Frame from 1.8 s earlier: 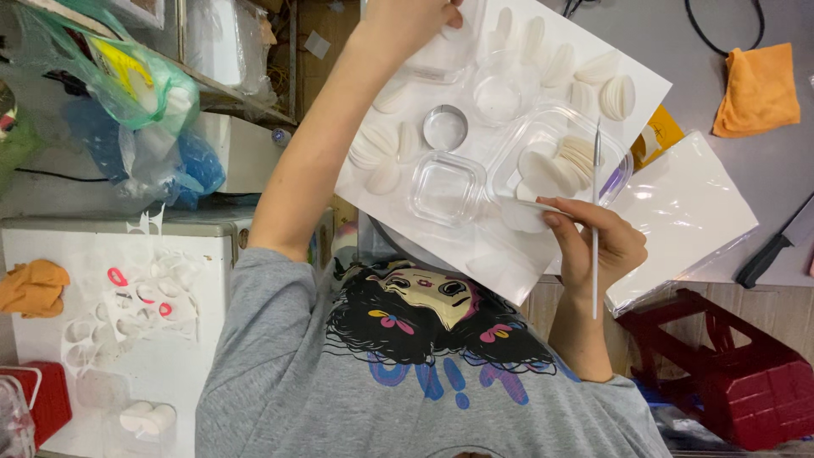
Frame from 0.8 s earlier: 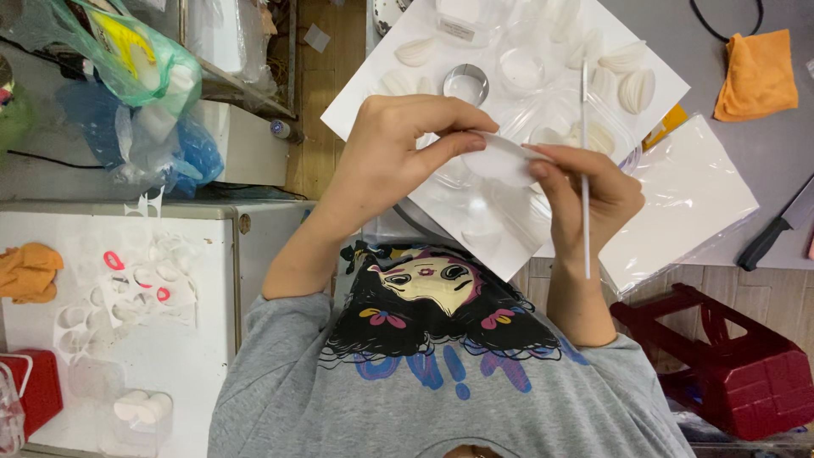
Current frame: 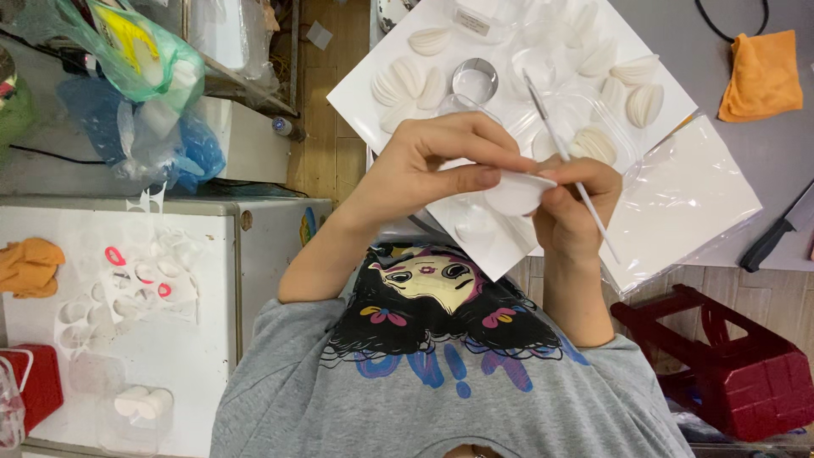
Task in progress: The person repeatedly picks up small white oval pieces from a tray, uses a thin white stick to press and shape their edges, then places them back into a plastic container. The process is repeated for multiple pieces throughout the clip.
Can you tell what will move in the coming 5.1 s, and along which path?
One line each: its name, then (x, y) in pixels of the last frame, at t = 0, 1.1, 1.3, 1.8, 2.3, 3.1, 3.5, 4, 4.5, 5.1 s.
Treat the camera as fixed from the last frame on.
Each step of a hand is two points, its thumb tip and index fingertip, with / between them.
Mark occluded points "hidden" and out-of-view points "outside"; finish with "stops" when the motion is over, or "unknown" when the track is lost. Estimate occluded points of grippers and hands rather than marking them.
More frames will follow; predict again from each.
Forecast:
thin white paintbrush: (571, 165) (601, 175) (556, 189) (494, 107) (567, 208) (583, 235) (487, 225) (495, 238) (564, 234) (529, 225)
white work board: (511, 102) (511, 102) (511, 102) (511, 102) (511, 102) (511, 102) (500, 93) (494, 96) (487, 91) (484, 93)
folded white wafer piece: (516, 193) (487, 190) (466, 193) (389, 190) (433, 204) (445, 208) (377, 175) (396, 179) (470, 217) (476, 213)
thin white wafer disc: (516, 191) (487, 190) (466, 193) (389, 190) (433, 204) (445, 208) (377, 175) (396, 179) (470, 217) hidden
layered white wafer stack: (474, 233) (474, 233) (474, 233) (474, 233) hidden hidden hidden (472, 246) (489, 224) (483, 214)
left hand: (492, 182)/(511, 166) (474, 228)/(466, 175) (446, 222)/(451, 174) (367, 213)/(375, 184) (396, 217)/(422, 200) (409, 217)/(431, 198) (347, 192)/(369, 171) (369, 199)/(391, 176) (450, 238)/(462, 204) (455, 243)/(463, 206)
right hand: (553, 194)/(545, 181) (517, 206)/(535, 189) (523, 203)/(521, 188) (461, 129)/(472, 124) (572, 213)/(535, 197) (543, 246)/(529, 211) (466, 255)/(464, 220) (486, 256)/(481, 241) (496, 240)/(499, 238) (490, 227)/(483, 230)

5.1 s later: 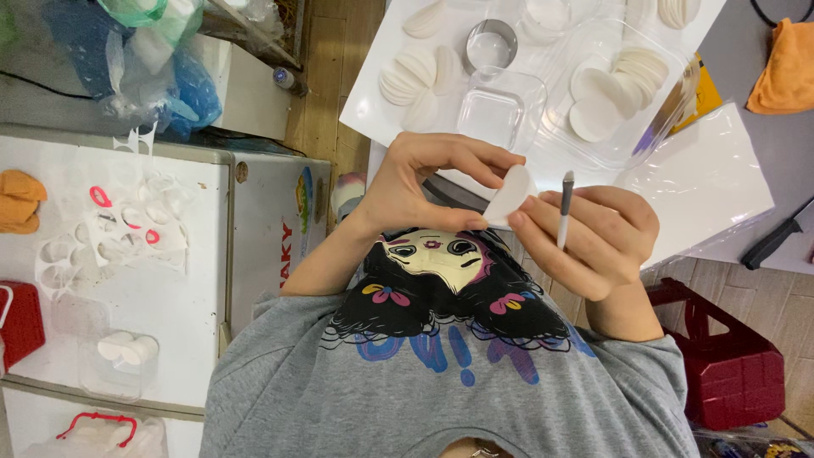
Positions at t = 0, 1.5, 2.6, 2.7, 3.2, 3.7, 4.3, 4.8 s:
thin white paintbrush: (565, 214) (573, 143) (616, 196) (616, 195) (588, 216) (601, 170) (667, 242) (668, 227)
folded white wafer piece: (507, 196) (492, 174) (473, 140) (475, 142) (472, 134) (535, 224) (639, 211) (633, 212)
layered white wafer stack: (511, 197) (493, 176) (474, 140) (477, 141) (472, 133) (538, 225) (645, 213) (638, 214)
left hand: (480, 226)/(493, 187) (505, 184)/(491, 168) (457, 129)/(474, 108) (460, 133)/(479, 111) (455, 124)/(473, 105) (531, 212)/(521, 180) (592, 83)/(600, 61) unknown
right hand: (520, 212)/(514, 215) (507, 179)/(525, 156) (608, 190)/(601, 171) (603, 189)/(597, 174) (565, 211)/(558, 193) (531, 208)/(539, 194) (652, 225)/(644, 216) (645, 223)/(640, 215)

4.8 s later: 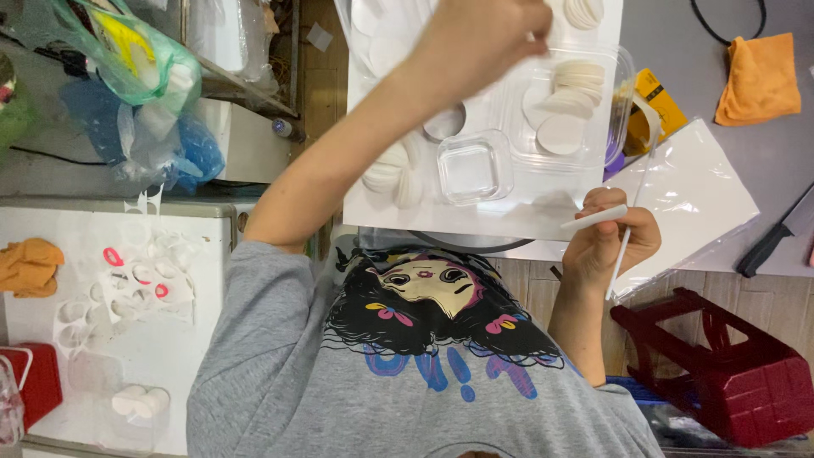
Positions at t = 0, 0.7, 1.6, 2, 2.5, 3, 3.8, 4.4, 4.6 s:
thin white paintbrush: (628, 229) (621, 211) (622, 194) (571, 146) (571, 145) (600, 146) (571, 149) (545, 164) (544, 170)
folded white wafer piece: (595, 218) (582, 210) (572, 196) hidden hidden hidden hidden hidden hidden
layered white wafer stack: (595, 218) (582, 210) (572, 196) (496, 149) (500, 141) (497, 157) (479, 171) (487, 207) (489, 215)
thin white wafer disc: hidden hidden hidden (488, 138) (494, 136) (495, 154) (479, 169) (487, 207) (489, 215)
right hand: (605, 226)/(604, 220) (591, 220)/(592, 212) (578, 202)/(586, 195) (506, 150)/(522, 150) (504, 144)/(520, 147) (502, 160)/(529, 161) (477, 206)/(506, 173) (500, 200)/(514, 190) (502, 210)/(514, 199)

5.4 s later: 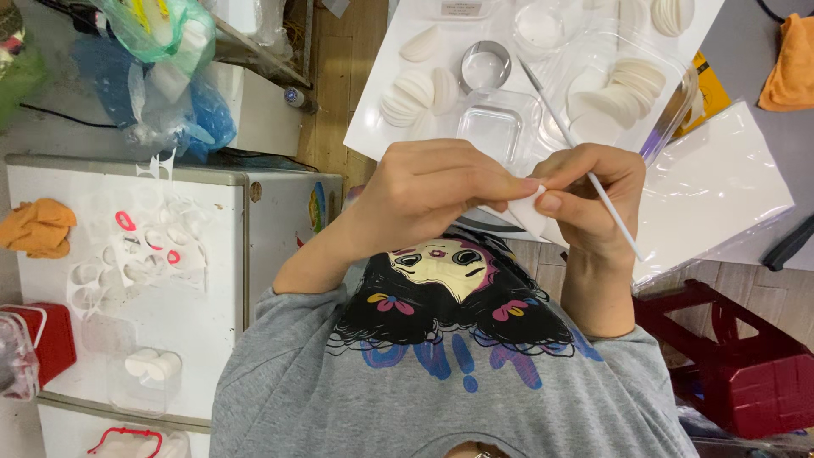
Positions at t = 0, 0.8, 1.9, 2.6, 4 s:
thin white paintbrush: (580, 158) (572, 165) (554, 166) (727, 233) (667, 116)
layered white wafer stack: (527, 210) (523, 208) (504, 193) (389, 123) hidden
left hand: (504, 205)/(529, 177) (509, 252)/(528, 184) (487, 238)/(486, 167) (398, 158)/(376, 95) (488, 155)/(477, 106)
right hand: (542, 194)/(553, 190) (548, 243)/(558, 210) (541, 221)/(543, 203) (749, 200)/(734, 157) (629, 98)/(636, 96)

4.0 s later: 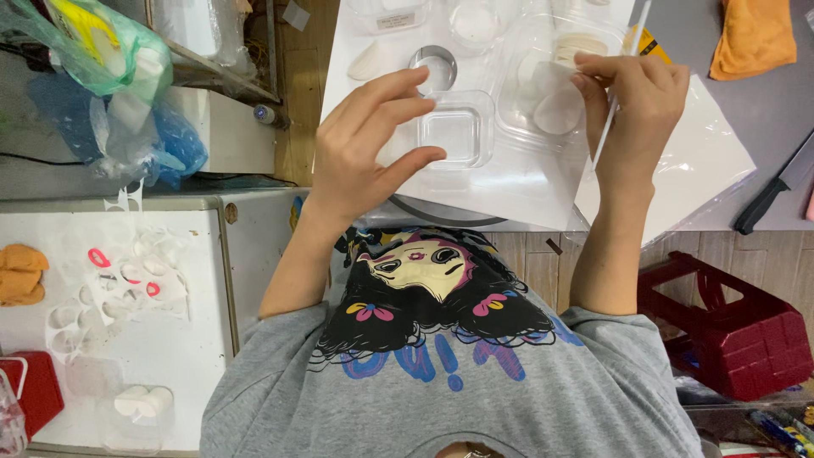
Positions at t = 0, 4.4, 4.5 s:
thin white paintbrush: (618, 92) (595, 124) (590, 119)
right hand: (580, 79)/(586, 75) (537, 135)/(546, 127) (533, 135)/(543, 126)

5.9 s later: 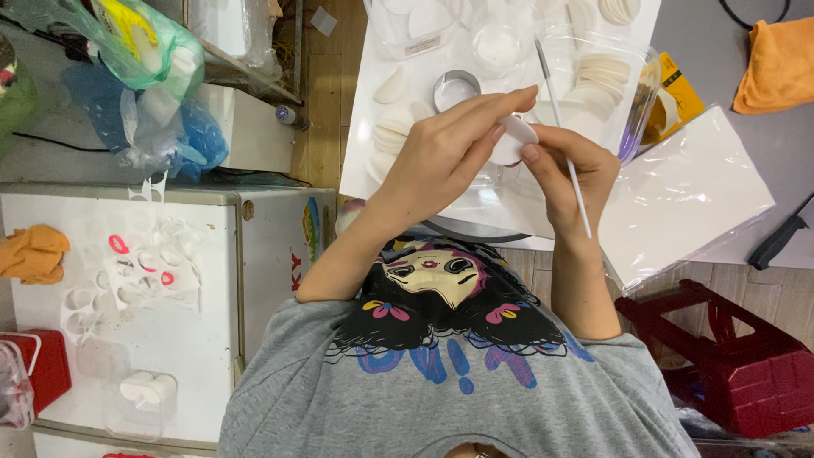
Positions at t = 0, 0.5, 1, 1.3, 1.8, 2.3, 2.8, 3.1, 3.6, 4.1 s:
thin white paintbrush: (563, 137) (551, 136) (595, 155) (590, 154) (562, 185) (525, 140) (612, 209) (589, 242) (604, 232) (637, 216)
folded white wafer piece: (513, 140) (522, 177) (530, 166) (513, 176) (475, 189) (399, 193) (426, 197) (463, 228) (467, 233) (435, 188)
thin white wafer disc: (513, 137) (522, 177) (530, 166) (513, 176) (475, 189) (399, 193) (426, 197) (463, 228) (467, 233) (435, 188)
left hand: (499, 127)/(530, 87) (492, 154)/(516, 135) (509, 216)/(522, 193) (498, 204)/(497, 164) (459, 224)/(469, 170) (377, 214)/(393, 180) (392, 213)/(421, 187) (424, 238)/(461, 212) (432, 241)/(469, 214) (417, 210)/(421, 143)
right hand: (525, 147)/(524, 130) (566, 168)/(546, 168) (543, 177)/(549, 163) (533, 179)/(546, 151) (490, 218)/(492, 202) (480, 153)/(496, 146) (636, 229)/(597, 194) (609, 295)/(562, 234) (608, 267)/(576, 222) (576, 216)/(563, 183)

